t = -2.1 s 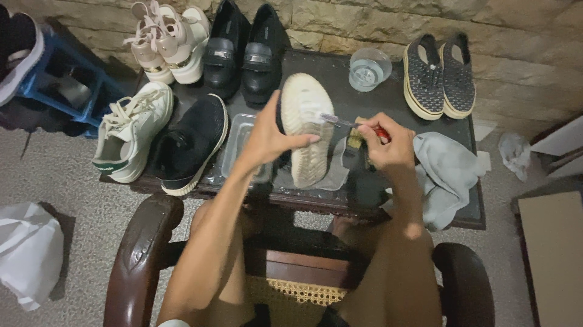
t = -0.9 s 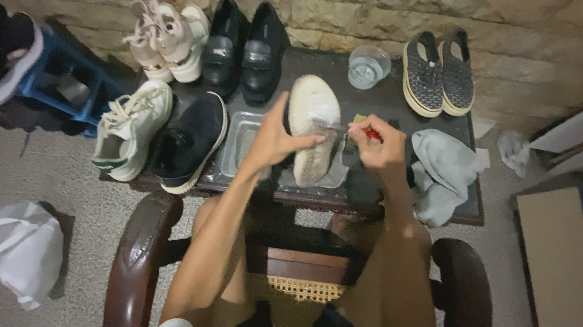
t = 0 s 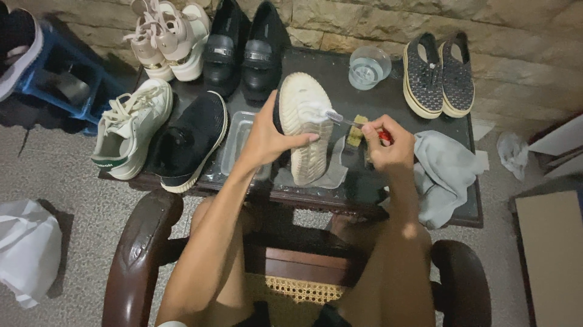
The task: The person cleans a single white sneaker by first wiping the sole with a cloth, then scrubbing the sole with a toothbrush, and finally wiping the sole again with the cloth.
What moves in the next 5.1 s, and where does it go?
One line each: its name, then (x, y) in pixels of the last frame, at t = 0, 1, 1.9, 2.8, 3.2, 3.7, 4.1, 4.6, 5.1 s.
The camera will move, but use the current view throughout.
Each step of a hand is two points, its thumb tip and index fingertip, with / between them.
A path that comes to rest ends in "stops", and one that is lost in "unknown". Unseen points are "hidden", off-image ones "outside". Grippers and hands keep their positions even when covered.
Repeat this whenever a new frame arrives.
black sneaker with white ribbed sole: (305, 128) (307, 129) (314, 132) (318, 135) (319, 134) (320, 134) (324, 136) (320, 135) (316, 134)
red-handled toothbrush: (360, 126) (350, 127) (352, 129) (363, 121) (352, 124) (361, 114) (350, 121) (354, 115) (359, 112)
left hand: (317, 139)/(295, 91) (319, 142)/(294, 93) (321, 147)/(291, 97) (328, 147)/(314, 106) (328, 149)/(315, 103) (333, 148)/(304, 96) (332, 152)/(323, 105) (331, 150)/(301, 95) (328, 148)/(302, 95)
right hand: (365, 124)/(368, 130) (359, 124)/(363, 131) (355, 125)/(360, 130) (366, 119)/(367, 123) (361, 123)/(362, 132) (369, 112)/(371, 122) (360, 115)/(365, 128) (365, 112)/(366, 122) (370, 110)/(371, 117)

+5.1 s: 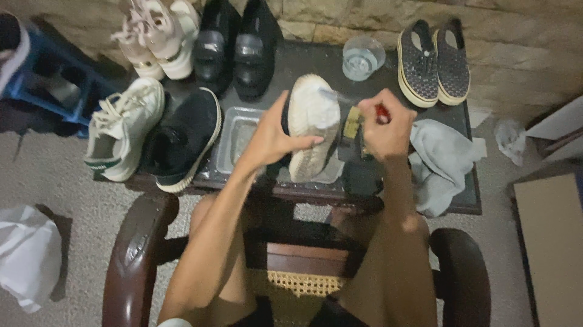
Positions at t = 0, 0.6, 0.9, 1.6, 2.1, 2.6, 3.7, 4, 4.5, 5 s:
red-handled toothbrush: (354, 104) (357, 110) (360, 109) (362, 109) (362, 112) (364, 108) (358, 117) (366, 114) (358, 116) (360, 113)
left hand: (324, 141)/(296, 88) (317, 141)/(304, 95) (333, 150)/(306, 93) (331, 149)/(306, 93) (328, 147)/(307, 93) (333, 145)/(306, 90) (324, 151)/(317, 109) (314, 148)/(292, 95) (317, 149)/(309, 103) (313, 146)/(298, 102)
right hand: (365, 101)/(367, 108) (365, 107)/(372, 118) (369, 105)/(373, 113) (369, 107)/(373, 115) (371, 105)/(374, 117) (370, 106)/(374, 116) (363, 115)/(368, 122) (374, 109)/(379, 119) (363, 113)/(369, 120) (368, 108)/(372, 120)

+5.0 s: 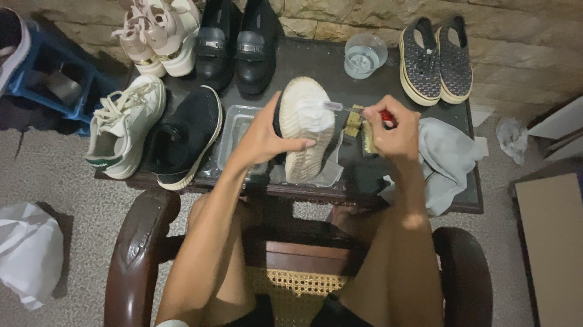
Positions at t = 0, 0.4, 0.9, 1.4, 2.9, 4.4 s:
left hand: (311, 144)/(296, 100) (323, 148)/(301, 96) (321, 148)/(300, 95) (312, 146)/(297, 101) (317, 143)/(295, 91) (309, 146)/(301, 98)

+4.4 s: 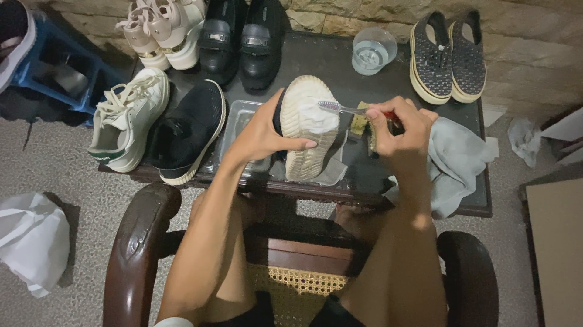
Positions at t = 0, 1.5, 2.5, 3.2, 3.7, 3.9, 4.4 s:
black sneaker with white ribbed sole: (308, 126) (309, 126) (311, 132) (308, 128) (308, 125) (314, 126) (320, 130)
red-handled toothbrush: (357, 111) (347, 108) (313, 142) (347, 116) (346, 114) (343, 116) (349, 119)
left hand: (314, 145)/(307, 95) (314, 143)/(304, 93) (315, 151)/(315, 106) (315, 145)/(308, 96) (315, 141)/(300, 92) (322, 141)/(312, 96) (328, 147)/(305, 90)
right hand: (365, 108)/(374, 114) (359, 104)/(364, 113) (325, 129)/(317, 107) (360, 108)/(363, 105) (354, 111)/(359, 114) (348, 111)/(357, 118) (357, 113)/(359, 120)

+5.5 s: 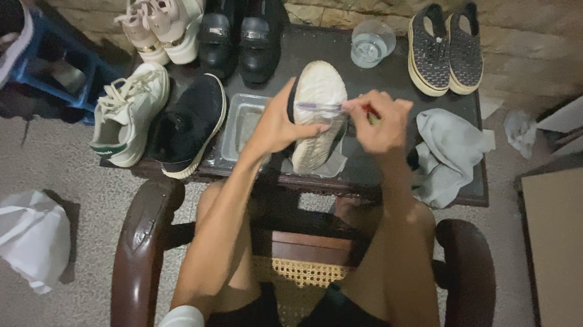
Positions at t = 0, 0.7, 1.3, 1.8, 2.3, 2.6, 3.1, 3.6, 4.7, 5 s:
red-handled toothbrush: (336, 107) (347, 91) (333, 113) (374, 99) (362, 100) (359, 107) (359, 102) (360, 102) (363, 97) (360, 101)
left hand: (326, 130)/(313, 87) (323, 128)/(310, 84) (330, 132)/(310, 82) (318, 124)/(304, 79) (322, 125)/(297, 72) (320, 129)/(305, 79) (320, 127)/(306, 79) (319, 131)/(307, 85) (326, 135)/(307, 81) (323, 131)/(302, 77)
right hand: (346, 103)/(351, 106) (351, 92)/(359, 98) (365, 77)/(369, 85) (386, 96)/(386, 104) (366, 100)/(371, 106) (367, 102)/(372, 112) (369, 99)/(373, 107) (368, 99)/(374, 109) (371, 92)/(375, 104) (367, 98)/(374, 108)

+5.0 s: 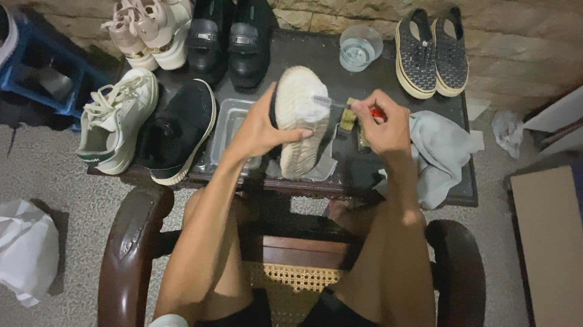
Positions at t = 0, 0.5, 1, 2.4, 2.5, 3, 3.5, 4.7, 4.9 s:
red-handled toothbrush: (348, 105) (348, 99) (349, 102) (351, 105) (351, 103) (340, 107) (331, 110) (340, 104) (329, 110)
left hand: (312, 135)/(289, 83) (314, 142)/(290, 88) (311, 136)/(299, 90) (306, 132)/(292, 87) (307, 131)/(295, 86) (305, 129)/(286, 82) (305, 130)/(287, 84) (308, 129)/(296, 88) (312, 129)/(301, 86)
right hand: (354, 102)/(362, 112) (355, 95)/(360, 107) (356, 98)/(364, 107) (359, 103)/(367, 115) (359, 99)/(366, 111) (348, 102)/(354, 114) (339, 105)/(347, 118) (348, 98)/(355, 111) (336, 104)/(345, 114)

